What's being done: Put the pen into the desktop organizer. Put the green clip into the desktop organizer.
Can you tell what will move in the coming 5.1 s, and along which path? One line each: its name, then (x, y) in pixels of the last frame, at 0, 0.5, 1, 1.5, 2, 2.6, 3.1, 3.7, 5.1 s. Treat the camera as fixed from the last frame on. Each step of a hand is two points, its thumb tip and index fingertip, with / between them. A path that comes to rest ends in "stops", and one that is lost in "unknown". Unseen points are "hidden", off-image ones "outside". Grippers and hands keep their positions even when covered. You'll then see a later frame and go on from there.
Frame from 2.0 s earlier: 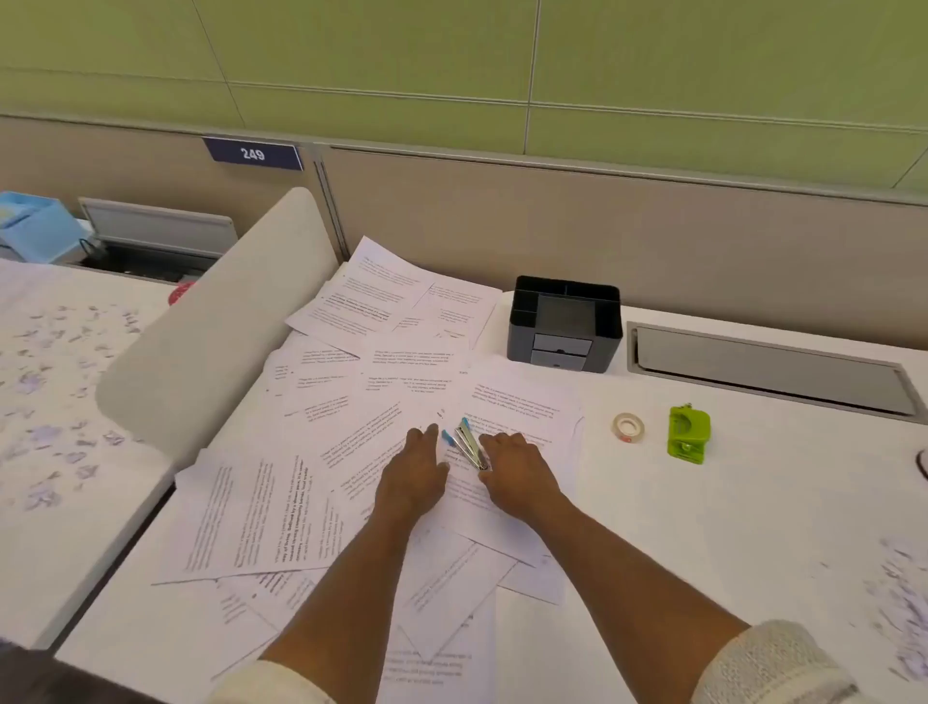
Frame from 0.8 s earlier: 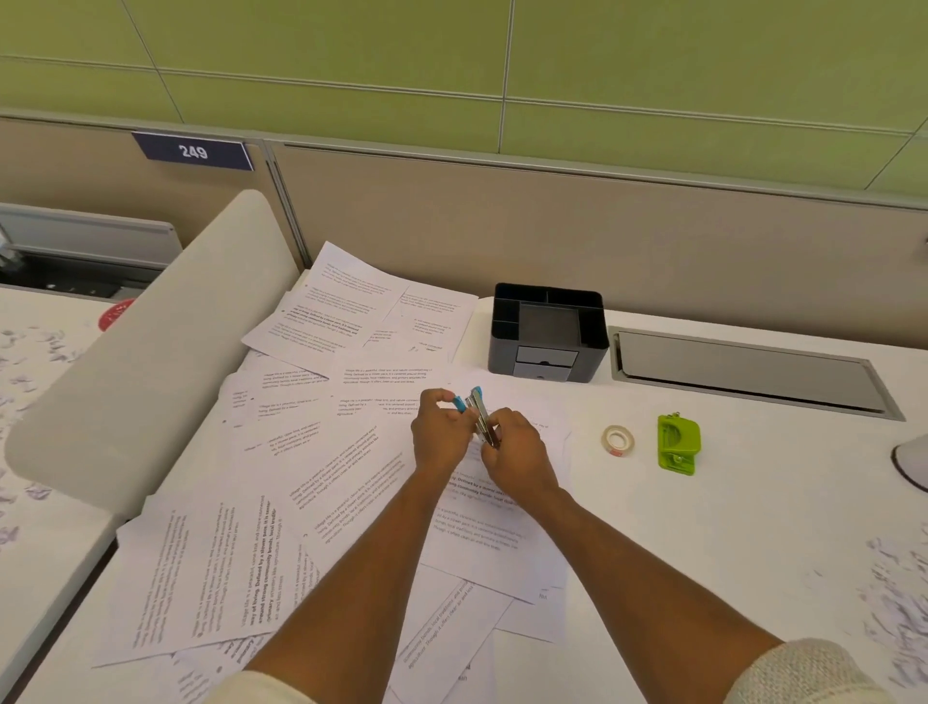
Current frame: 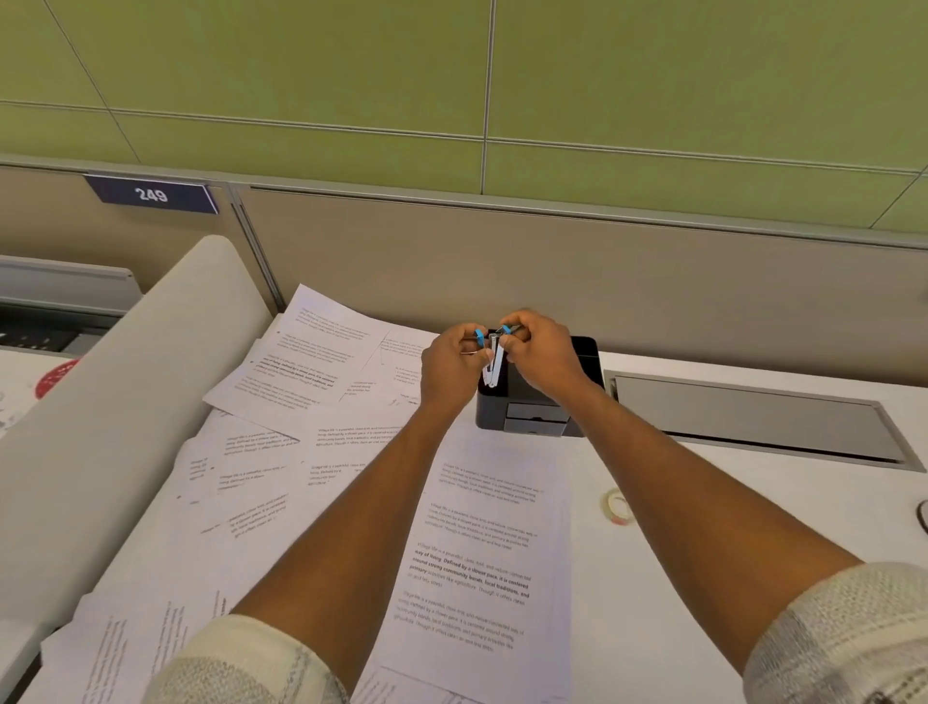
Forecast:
bunch of blue-capped pens: (493, 354) (492, 370) (493, 380) stops
green clip: (685, 501) (685, 501) (685, 501) (685, 501) (685, 501) (679, 505) (673, 500) (678, 492) (639, 398)
left hand: (486, 353)/(482, 339) (485, 377)/(477, 367) (486, 385)/(483, 376) (482, 381)/(481, 362) (538, 428)/(533, 403) (672, 541)/(653, 488) (713, 544)/(685, 501) (688, 519)/(682, 506) (570, 431)/(560, 383)
right hand: (507, 338)/(503, 329) (504, 373)/(505, 365) (504, 384)/(503, 381) (511, 382)/(506, 373) (562, 429)/(554, 412) (724, 525)/(711, 489) (718, 525)/(724, 500) (710, 525)/(708, 529) (675, 393)/(676, 401)

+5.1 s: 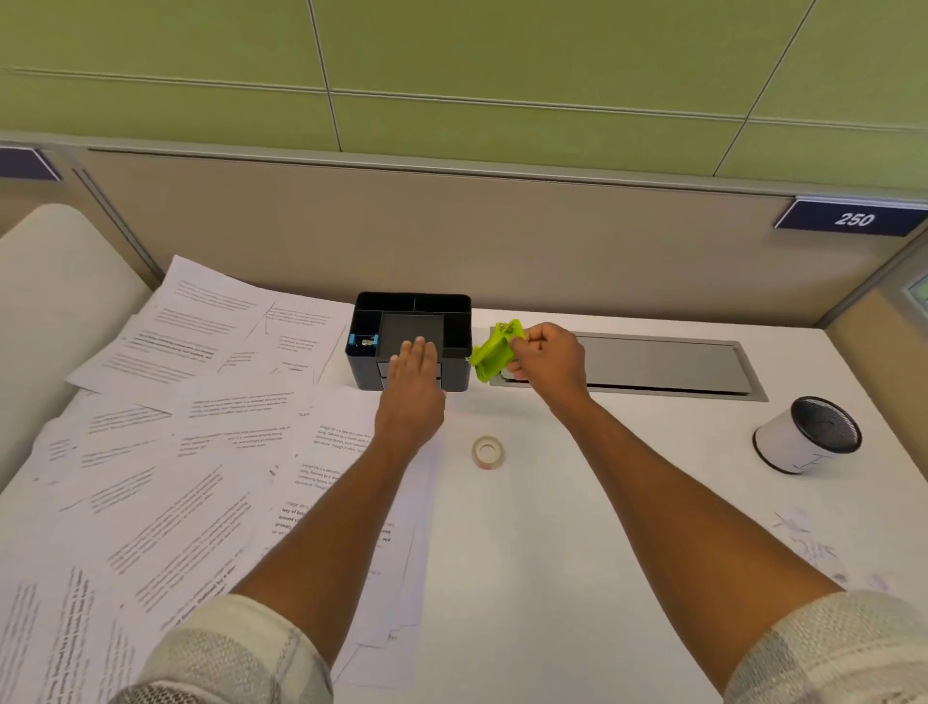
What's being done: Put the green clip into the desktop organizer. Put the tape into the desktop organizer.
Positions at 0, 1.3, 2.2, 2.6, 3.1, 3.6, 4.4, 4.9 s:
green clip: (496, 350) (457, 339) stops
roll of tape: (489, 451) (489, 451) (489, 451) (489, 451) (489, 451) (485, 445) (438, 364) (410, 329)
left hand: (434, 386)/(424, 340) (441, 404)/(416, 345) (435, 402)/(416, 345) (431, 400)/(422, 346) (461, 465)/(462, 435) (485, 460)/(473, 428) (441, 380)/(425, 352) (411, 342)/(399, 321)
right hand: (518, 342)/(521, 349) (464, 338)/(473, 347) (463, 344)/(483, 346) (475, 367)/(492, 361) (497, 476)/(508, 437) (493, 467)/(500, 437) (439, 374)/(444, 359) (419, 339)/(422, 326)

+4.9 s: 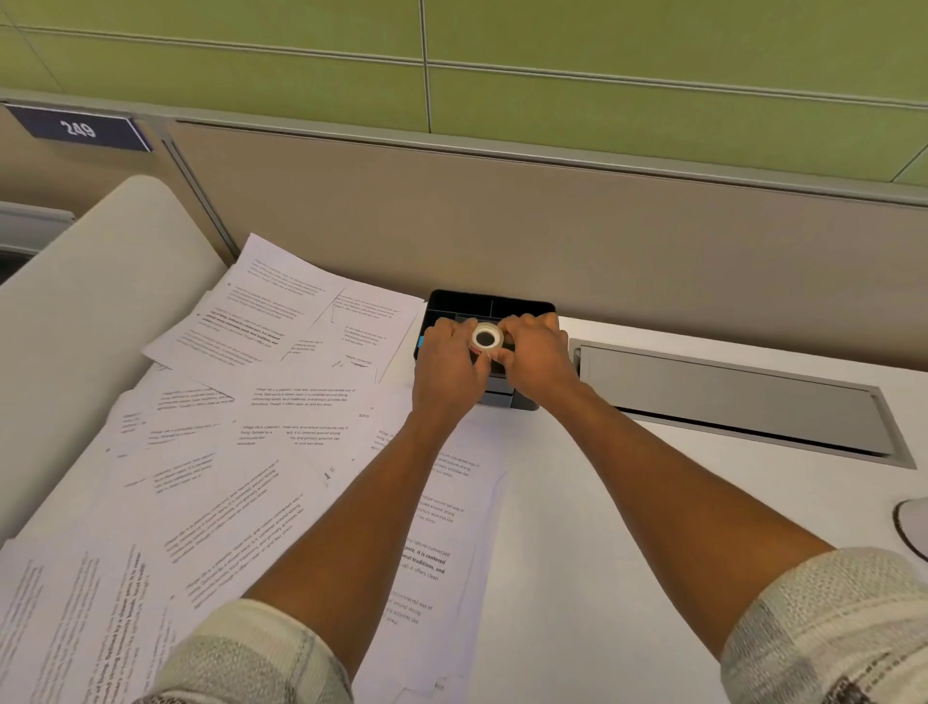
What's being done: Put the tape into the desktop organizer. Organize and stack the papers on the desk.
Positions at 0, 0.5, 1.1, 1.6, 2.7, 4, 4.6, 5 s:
stack of printed papers: (428, 530) (428, 530) (428, 530) (428, 530) (428, 530) (389, 543) (377, 533) (407, 568)
left hand: (487, 353)/(475, 328) (485, 354)/(475, 334) (491, 421)/(472, 383) (482, 613)/(454, 550) (324, 605)/(303, 539) (340, 535)/(343, 517) (314, 579)/(328, 528) (337, 600)/(347, 543)
right hand: (494, 349)/(499, 336) (495, 352)/(499, 336) (548, 406)/(552, 373) (559, 606)/(557, 550) (408, 627)/(441, 561) (394, 631)/(431, 554) (426, 566)/(442, 538) (442, 601)/(466, 562)

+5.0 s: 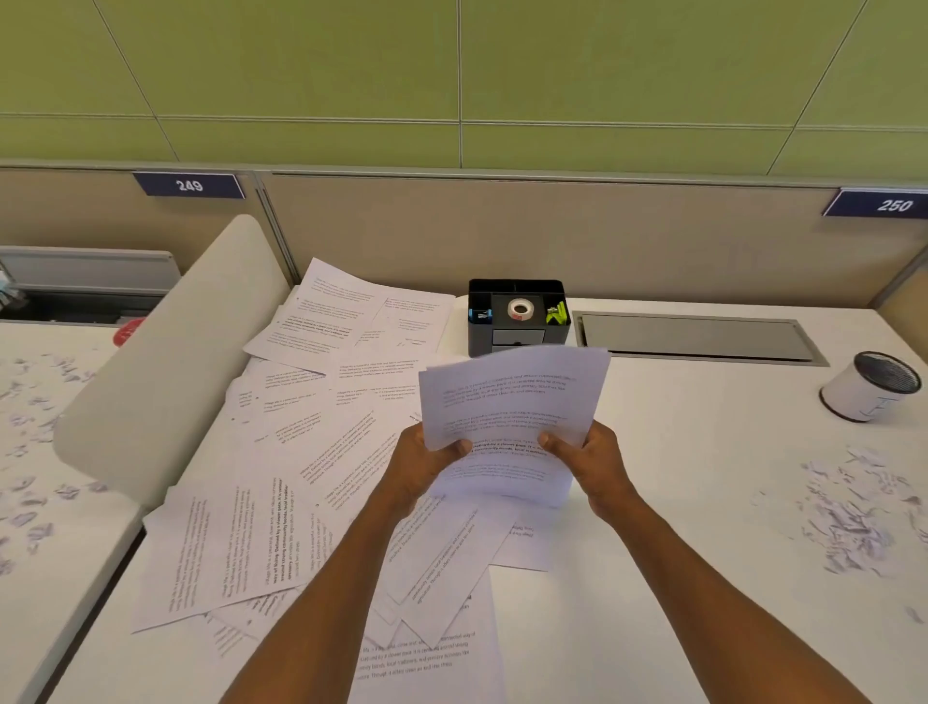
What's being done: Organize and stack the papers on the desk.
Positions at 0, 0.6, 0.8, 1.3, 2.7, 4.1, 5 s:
stack of printed papers: (508, 428) (527, 439) (518, 448) (470, 473) (519, 432) (507, 476) (581, 465)
printed paper sheet: (352, 462) (352, 462) (352, 462) (358, 472) (375, 423) (509, 470) (579, 469)
few printed paper sheets: hidden (435, 405) (435, 405) (435, 405) (435, 405) (435, 405) (464, 416)
left hand: (474, 437)/(465, 417) (487, 446)/(482, 433) (447, 448)/(415, 430) (357, 498)/(291, 505) (346, 421)/(337, 411) (474, 467)/(467, 449) (437, 452)/(392, 407)
right hand: (538, 436)/(546, 417) (556, 442)/(566, 431) (550, 448)/(557, 433) (494, 469)/(497, 453) (547, 438)/(550, 425) (538, 475)/(537, 456) (613, 470)/(609, 452)

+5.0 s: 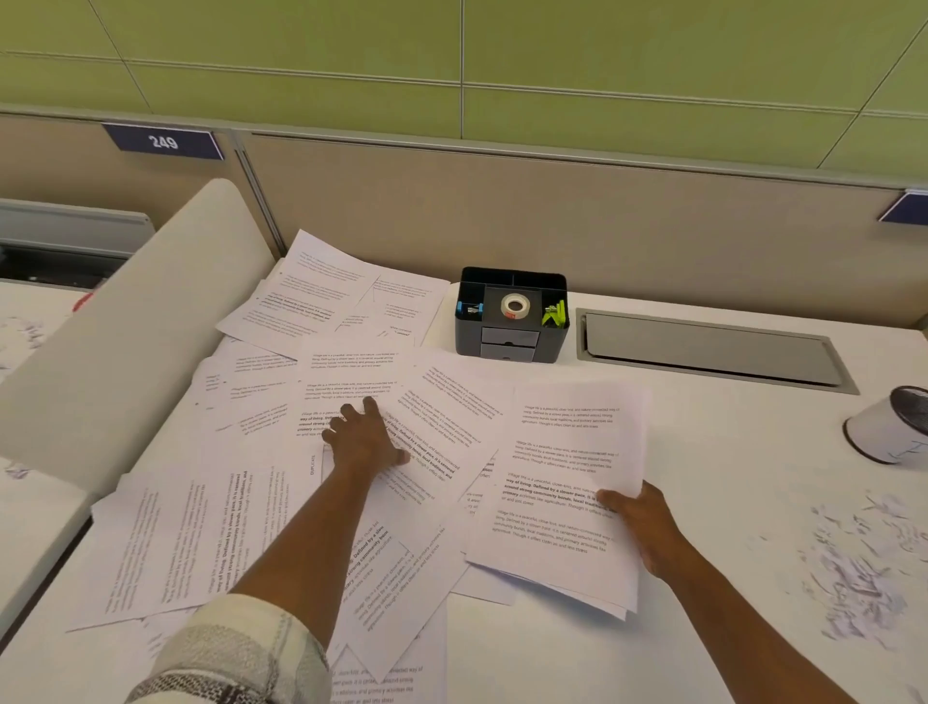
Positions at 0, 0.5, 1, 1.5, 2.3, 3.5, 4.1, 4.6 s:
stack of printed papers: (563, 486) (559, 488) (529, 494) (515, 505) (508, 493) (508, 480) (510, 476) (539, 491)
printed paper sheet: (563, 486) (559, 488) (529, 494) (515, 505) (508, 493) (508, 480) (510, 476) hidden
few printed paper sheets: (431, 433) (439, 454) (370, 492) (342, 505) (358, 415) (373, 384) (349, 288) (467, 464)
left hand: (407, 458)/(364, 405) (405, 450)/(379, 443) (342, 507)/(313, 508) (303, 515)/(281, 522) (313, 435)/(290, 426) (332, 386)/(312, 382) (309, 323)/(305, 308) (405, 445)/(410, 437)
right hand: (596, 498)/(595, 477) (595, 496)/(594, 477) (566, 501)/(564, 481) (551, 519)/(549, 496) (542, 500)/(542, 479) (541, 489)/(543, 468) (547, 486)/(550, 465) (535, 486)/(539, 469)

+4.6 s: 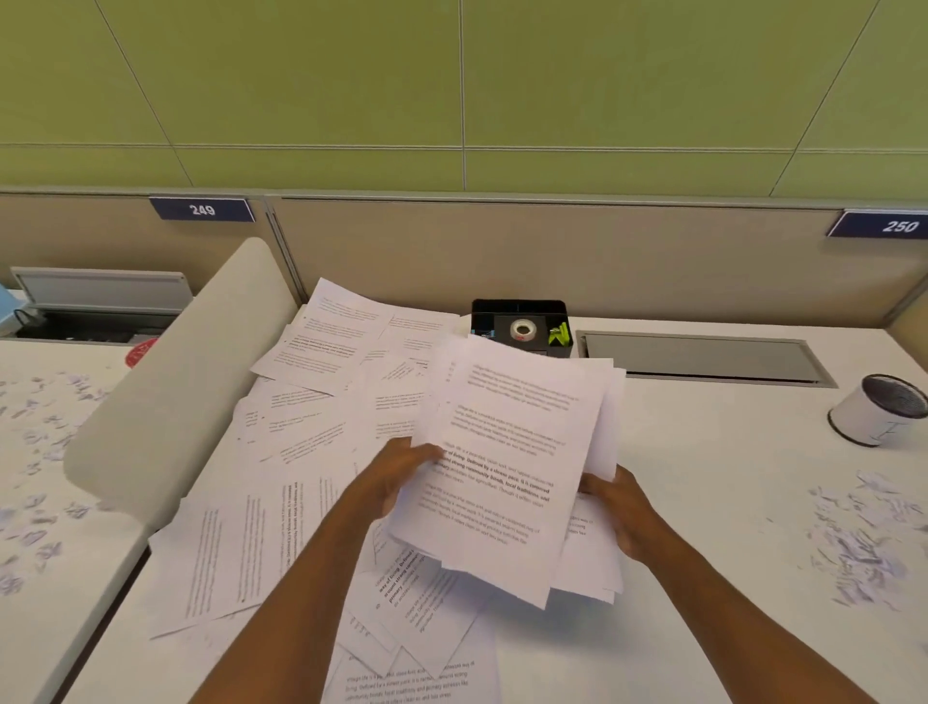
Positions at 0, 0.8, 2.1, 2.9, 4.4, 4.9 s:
stack of printed papers: (566, 486) (577, 448) (606, 455) (516, 447) (532, 468) (532, 459)
few printed paper sheets: (500, 464) (572, 448) (606, 455) (516, 447) (532, 468) (532, 459)
printed paper sheet: (254, 544) (254, 544) (254, 544) (254, 544) (368, 484) (384, 453)
left hand: (441, 454)/(444, 448) (534, 450)/(520, 430) (561, 481)/(549, 465) (418, 484)/(403, 481) (372, 535)/(316, 533) (366, 492)/(343, 493)
right hand: (562, 481)/(562, 468) (612, 467)/(616, 445) (635, 478)/(637, 469) (550, 465)/(552, 453) (558, 484)/(560, 475) (560, 475)/(563, 464)

